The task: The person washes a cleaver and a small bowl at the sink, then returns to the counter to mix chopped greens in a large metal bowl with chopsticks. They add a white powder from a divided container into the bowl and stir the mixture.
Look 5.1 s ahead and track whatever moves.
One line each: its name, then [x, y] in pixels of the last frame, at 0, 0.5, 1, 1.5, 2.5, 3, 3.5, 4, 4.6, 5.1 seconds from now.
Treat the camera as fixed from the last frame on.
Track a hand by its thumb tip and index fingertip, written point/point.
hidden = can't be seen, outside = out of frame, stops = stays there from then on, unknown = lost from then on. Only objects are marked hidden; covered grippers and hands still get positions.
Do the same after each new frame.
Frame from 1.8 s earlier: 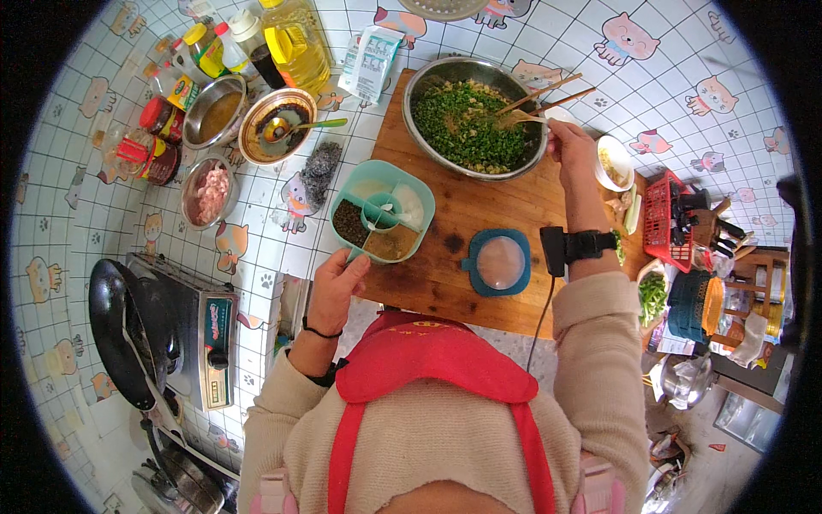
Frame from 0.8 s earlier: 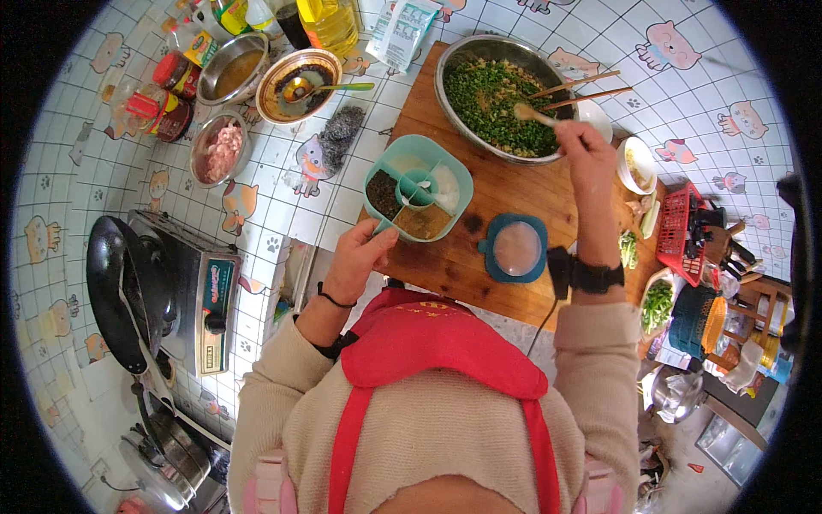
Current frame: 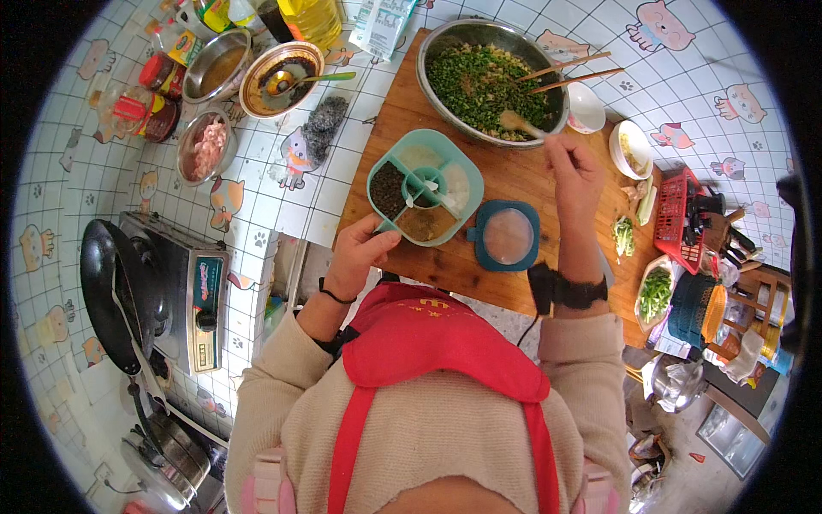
mint green divided seasoning container: [425, 188] [417, 188] [425, 190] [429, 196] [443, 207] [443, 208] [438, 208] [433, 193] [423, 192] [432, 202]
small white seasoning spoon: [523, 126] [529, 123] [445, 211] stops
small white seasoning spoon: hidden hidden hidden [433, 195] [459, 192] [470, 175] [450, 177] [490, 120] [488, 128] [453, 174]
left hand: [394, 233]/[395, 236] [389, 234]/[392, 238] [399, 235]/[398, 240] [402, 243]/[401, 244] [412, 252]/[411, 250] [415, 253]/[412, 249] [416, 252]/[412, 248] [403, 235]/[400, 241] [391, 238]/[395, 234] [402, 245]/[397, 249]
right hand: [548, 145]/[545, 145] [543, 152]/[545, 152] [479, 222]/[486, 220] [469, 206]/[467, 198] [478, 198]/[474, 190] [488, 180]/[487, 174] [459, 182]/[457, 178] [519, 131]/[518, 127] [516, 140]/[515, 136] [478, 177]/[474, 173]

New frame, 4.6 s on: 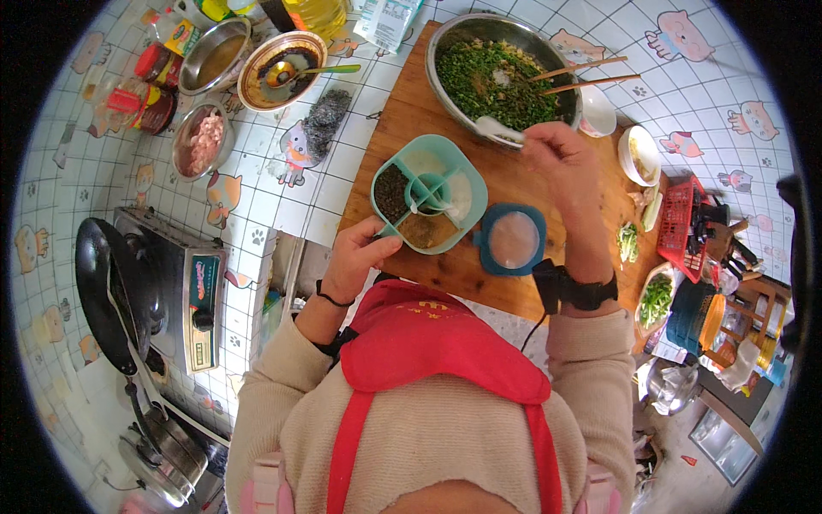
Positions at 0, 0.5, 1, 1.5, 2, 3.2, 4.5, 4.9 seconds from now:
mint green divided seasoning container: [429, 194] [438, 204] [440, 202] [442, 200] [435, 198] [441, 199] [436, 168] [418, 170]
small white seasoning spoon: [500, 130] [466, 180] [463, 194] [468, 155] stops
small white seasoning spoon: hidden hidden hidden [464, 207] [469, 209] [486, 194] [489, 173] [541, 59]
left hand: [395, 241]/[399, 236] [406, 248]/[400, 253] unknown
right hand: [529, 144]/[527, 139] [489, 182]/[484, 177] [481, 186]/[486, 182] [482, 212]/[487, 208] [487, 206]/[494, 205] [505, 189]/[505, 193] [526, 167]/[521, 177] [576, 72]/[568, 75]

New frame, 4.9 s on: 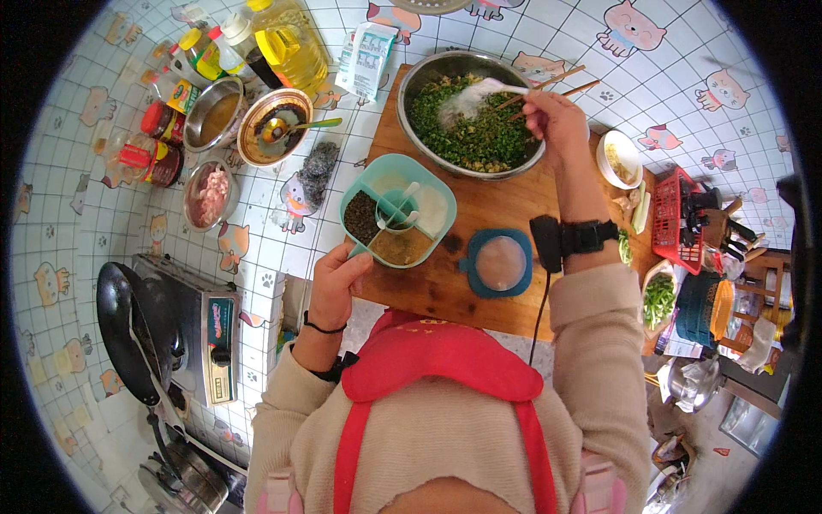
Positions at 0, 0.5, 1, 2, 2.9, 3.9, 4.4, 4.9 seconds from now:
mint green divided seasoning container: [398, 211] [397, 213] [413, 220] [407, 211] [409, 211] [413, 219] [397, 216] [406, 219]
small white seasoning spoon: [500, 87] [527, 113] [456, 205] [502, 96] [499, 151] [494, 158] [506, 113] [472, 192]
left hand: [364, 256]/[367, 262] [367, 256]/[370, 263] [383, 261]/[384, 265] [377, 255]/[377, 262] [379, 254]/[380, 261] [383, 260]/[384, 266] [373, 258]/[374, 265] [379, 263]/[381, 265]
right hand: [533, 93]/[527, 97] [544, 122]/[542, 125] [477, 207]/[478, 205] [532, 102]/[526, 107] [530, 153]/[526, 160] [525, 161]/[521, 171] [521, 121]/[523, 121] [498, 195]/[499, 196]

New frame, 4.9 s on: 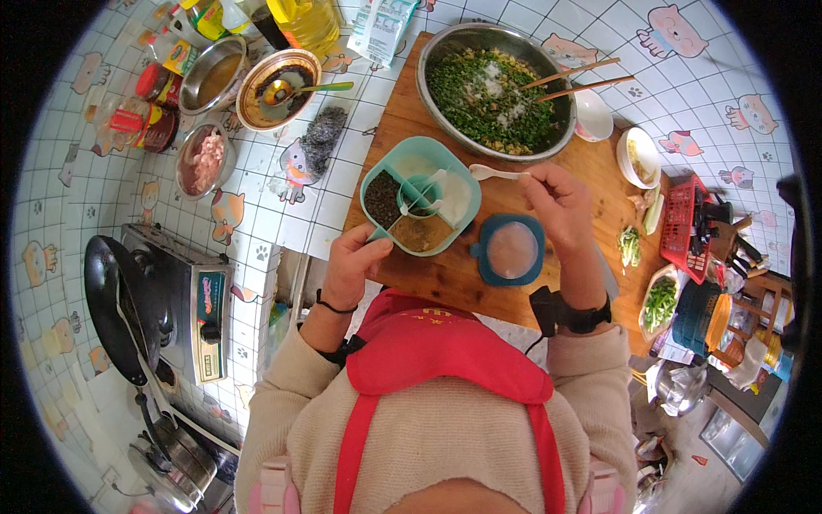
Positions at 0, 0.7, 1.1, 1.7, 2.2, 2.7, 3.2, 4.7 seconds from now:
mint green divided seasoning container: [420, 197] [423, 203] [428, 207] [390, 152] [386, 141] stops
blue lid with clear center: [511, 249] [511, 249] [511, 249] [511, 249] [511, 249] [517, 250] [505, 263] [482, 276]
pair of wooden chopsticks: [577, 80] [577, 80] [577, 80] [577, 80] [571, 87] [566, 140] [563, 140] [550, 131]
small white seasoning spoon: [495, 173] [478, 204] [443, 212] [400, 145] [400, 145] [400, 145] [400, 145] hidden
left hand: [386, 242]/[388, 244] [388, 247]/[390, 249] [393, 248]/[395, 251] [359, 189]/[361, 193] [390, 202]/[390, 202] [479, 253]/[480, 236] [449, 261]/[450, 258] [417, 262]/[431, 248]
right hand: [522, 180]/[522, 180] [503, 220]/[506, 221] [463, 211]/[470, 206] [584, 97]/[590, 91] [560, 77]/[555, 78] [552, 133]/[551, 125] [548, 137]/[549, 127] [540, 122]/[544, 116]

